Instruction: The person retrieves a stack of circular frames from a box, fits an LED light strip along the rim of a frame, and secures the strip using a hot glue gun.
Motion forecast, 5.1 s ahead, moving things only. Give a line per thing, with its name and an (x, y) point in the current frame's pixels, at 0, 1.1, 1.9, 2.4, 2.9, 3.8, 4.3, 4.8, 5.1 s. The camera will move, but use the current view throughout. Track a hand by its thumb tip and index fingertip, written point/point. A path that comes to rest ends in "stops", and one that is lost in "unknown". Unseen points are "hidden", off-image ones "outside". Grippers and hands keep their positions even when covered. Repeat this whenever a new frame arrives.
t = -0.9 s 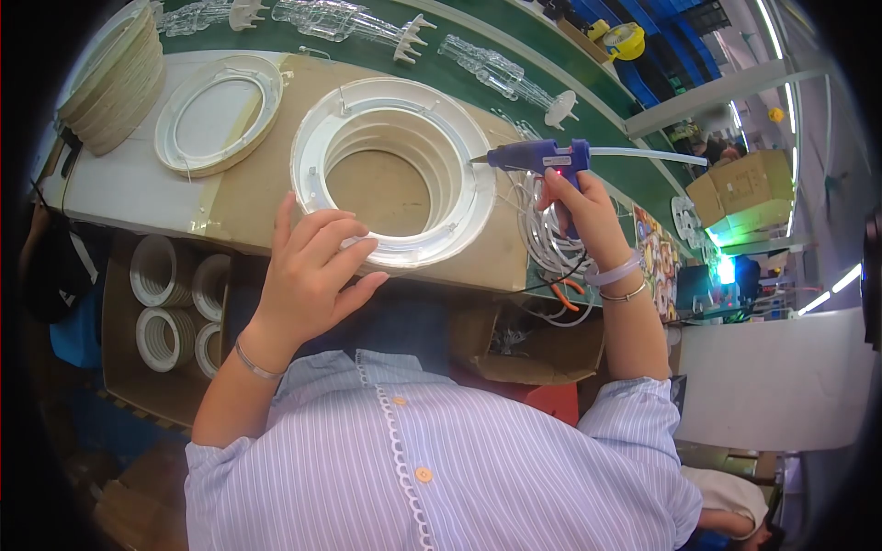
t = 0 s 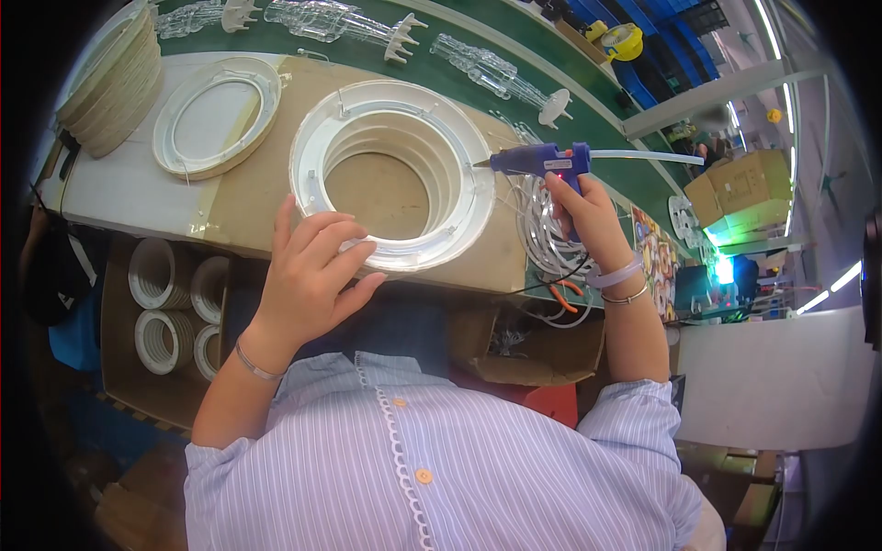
blue hot glue gun: (542, 160) (491, 93) (490, 105) (489, 107) (490, 109) (416, 83) (423, 88) (419, 89) (439, 98)
left hand: (373, 276)/(366, 251) (363, 272)/(344, 253) (361, 271)/(343, 255) unknown
right hand: (550, 178)/(549, 193) (494, 106)/(490, 123) (481, 126)/(489, 135) (482, 127)/(490, 140) (484, 128)/(492, 139) (416, 99)/(423, 122) (422, 102)/(432, 126) (418, 107)/(430, 124) (438, 118)/(431, 136)

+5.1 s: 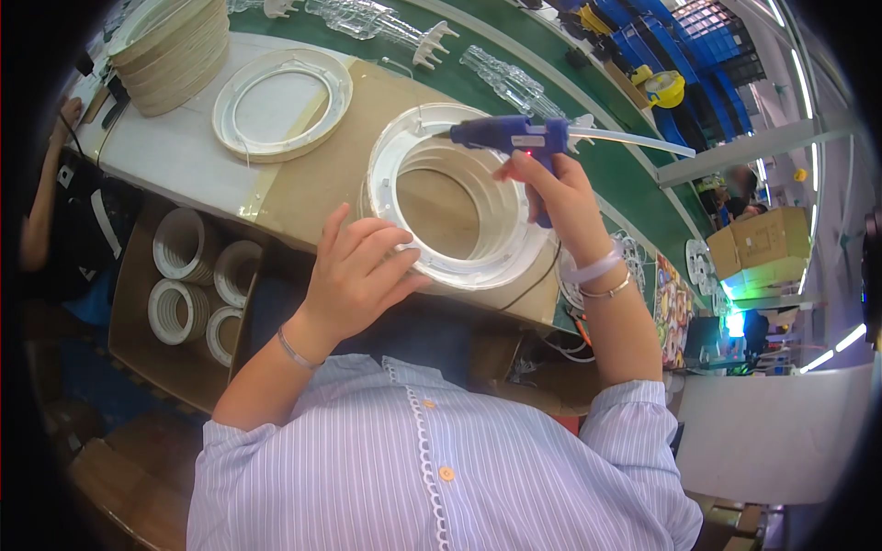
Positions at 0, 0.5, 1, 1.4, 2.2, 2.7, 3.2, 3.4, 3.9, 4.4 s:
blue hot glue gun: (520, 136) (464, 167) (470, 167) (476, 169) (534, 222) (519, 247) (524, 244) (523, 242) (520, 244) (597, 241)
left hand: (416, 281)/(408, 259) (416, 276)/(408, 242) (414, 275)/(407, 243) (413, 276)/(406, 245) (402, 273)/(391, 249) (408, 276)/(404, 263) (407, 275)/(403, 266) (408, 275)/(403, 266) (408, 274)/(405, 266) (405, 269)/(399, 254)
right hand: (517, 155)/(506, 169) (472, 187)/(467, 198) (476, 189)/(475, 196) (480, 191)/(481, 199) (544, 240)/(527, 231) (529, 265)/(518, 257) (531, 261)/(528, 246) (530, 262)/(528, 242) (524, 269)/(523, 253) (606, 268)/(583, 260)

